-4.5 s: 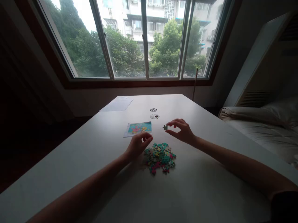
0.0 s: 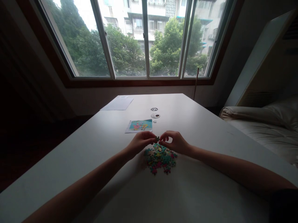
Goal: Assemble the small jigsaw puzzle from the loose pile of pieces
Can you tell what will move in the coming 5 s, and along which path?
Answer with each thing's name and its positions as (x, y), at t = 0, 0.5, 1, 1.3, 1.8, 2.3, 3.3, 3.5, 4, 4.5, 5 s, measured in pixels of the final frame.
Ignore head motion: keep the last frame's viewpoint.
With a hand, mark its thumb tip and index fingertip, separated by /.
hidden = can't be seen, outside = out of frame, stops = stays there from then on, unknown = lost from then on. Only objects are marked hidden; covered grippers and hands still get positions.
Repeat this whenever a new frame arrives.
small green jigsaw piece: (158, 138) (158, 138) (165, 123) (167, 122) (162, 122) (158, 121) stops
left hand: (157, 140)/(156, 140) (156, 139)/(156, 141) (150, 143)/(152, 143) (148, 142)/(151, 143) (147, 141)/(149, 141) (145, 141)/(148, 141) (153, 150)/(157, 150) (154, 152)/(159, 151) (156, 152)/(158, 152) (156, 151)/(157, 150) (160, 145)/(159, 144)
right hand: (160, 143)/(161, 142) (162, 139)/(161, 139) (170, 126)/(169, 125) (171, 124)/(171, 123) (165, 122)/(165, 122) (160, 121)/(160, 120) (161, 141)/(159, 141) (163, 152)/(159, 149) (164, 155)/(160, 153) (164, 152)/(162, 151) (164, 146)/(163, 144)

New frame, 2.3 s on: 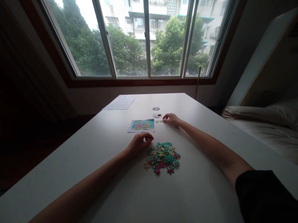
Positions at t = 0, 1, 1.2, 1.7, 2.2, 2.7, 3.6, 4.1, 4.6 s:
small green jigsaw piece: hidden hidden hidden hidden (166, 147) (166, 144) (173, 127) (172, 128) (166, 120)
left hand: (150, 140)/(153, 140) (158, 149)/(162, 149) (159, 151)/(163, 150) (161, 151)/(163, 151) (161, 150)/(162, 149) (165, 144)/(164, 143) (156, 140)/(156, 140) (155, 140)/(156, 140) (153, 138)/(154, 138)
right hand: (163, 121)/(163, 120) (165, 141)/(164, 140) (168, 151)/(164, 148) (168, 154)/(165, 152) (168, 151)/(167, 150) (169, 146)/(168, 144) (176, 128)/(176, 128) (176, 128)/(175, 128) (168, 120)/(168, 121)

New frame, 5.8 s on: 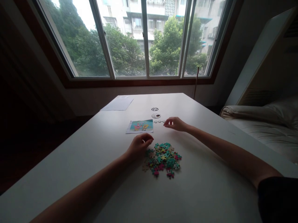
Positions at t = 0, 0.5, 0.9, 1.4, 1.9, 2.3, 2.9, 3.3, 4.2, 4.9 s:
turquoise jigsaw piece: hidden hidden (169, 143) (169, 145) (168, 144) (171, 134) (175, 128) (163, 132) (157, 133) (160, 134)
left hand: (152, 141)/(153, 141) (153, 142)/(153, 142) (158, 144)/(159, 145) (167, 146)/(165, 149) (165, 145)/(164, 146) (161, 144)/(160, 146) (156, 143)/(156, 145) (154, 144)/(153, 146) (152, 143)/(151, 146) (155, 148)/(159, 146)
right hand: (165, 126)/(165, 126) (176, 153)/(173, 150) (174, 144)/(173, 143) (173, 150)/(172, 148) (173, 145)/(171, 143) (177, 135)/(176, 135) (180, 129)/(179, 129) (168, 131)/(168, 131) (159, 133)/(158, 132) (173, 150)/(169, 150)

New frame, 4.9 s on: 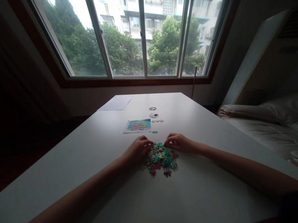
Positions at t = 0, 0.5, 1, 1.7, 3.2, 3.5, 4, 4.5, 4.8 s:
pile of colorful jigsaw pieces: (161, 159) (161, 160) (160, 161) (159, 164) (160, 168) (162, 167) stops
left hand: (150, 146)/(154, 144) (147, 150)/(150, 149) (144, 159)/(142, 156) (140, 157)/(145, 155) (134, 158)/(140, 157) (138, 153)/(141, 154) (158, 138)/(155, 137) stops
right hand: (167, 147)/(164, 147) (168, 148)/(162, 148) (167, 149)/(163, 150) (165, 156)/(156, 148) (165, 150)/(159, 144) (166, 145)/(161, 142) (163, 140)/(163, 140) (163, 143)/(163, 138) (166, 138)/(166, 136)

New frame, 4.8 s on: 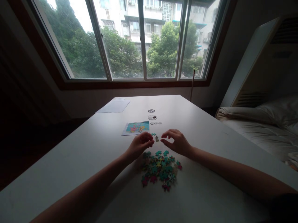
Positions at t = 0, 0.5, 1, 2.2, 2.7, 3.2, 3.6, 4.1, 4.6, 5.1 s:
green jigsaw piece with pale back: (157, 139) (156, 140) (158, 143) (154, 137) (156, 140) (163, 129) (164, 126) (163, 123) stops
left hand: (155, 143)/(153, 141) (147, 142)/(148, 142) (146, 142)/(147, 143) (153, 139)/(152, 138) (154, 141)/(154, 141) (151, 142)/(151, 143) (149, 142)/(149, 144) stops
right hand: (162, 141)/(163, 139) (162, 141)/(159, 137) (160, 144)/(160, 141) (159, 145)/(159, 139) (158, 144)/(158, 139) (166, 133)/(166, 128) (167, 129)/(167, 126) (165, 124)/(166, 122) (164, 122)/(164, 122) (164, 129)/(163, 128)

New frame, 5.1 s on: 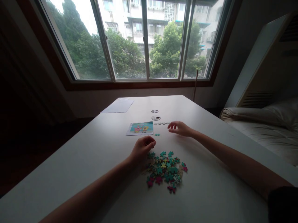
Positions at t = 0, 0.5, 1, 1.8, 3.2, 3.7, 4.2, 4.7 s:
teal jigsaw edge piece: (152, 155) (152, 155) (153, 156) (151, 151) (165, 147) (166, 147) (168, 140) (172, 134)
left hand: (155, 143)/(155, 144) (153, 153)/(156, 152) (149, 157)/(157, 157) (151, 153)/(152, 151) (167, 148)/(165, 147) (167, 149)/(165, 148) (160, 146)/(159, 143) (156, 156)/(154, 155)
right hand: (170, 130)/(169, 129) (176, 157)/(173, 154) (176, 158)/(174, 156) (176, 154)/(172, 153) (170, 149)/(168, 146) (170, 150)/(168, 147) (174, 142)/(173, 141) (178, 136)/(177, 136)

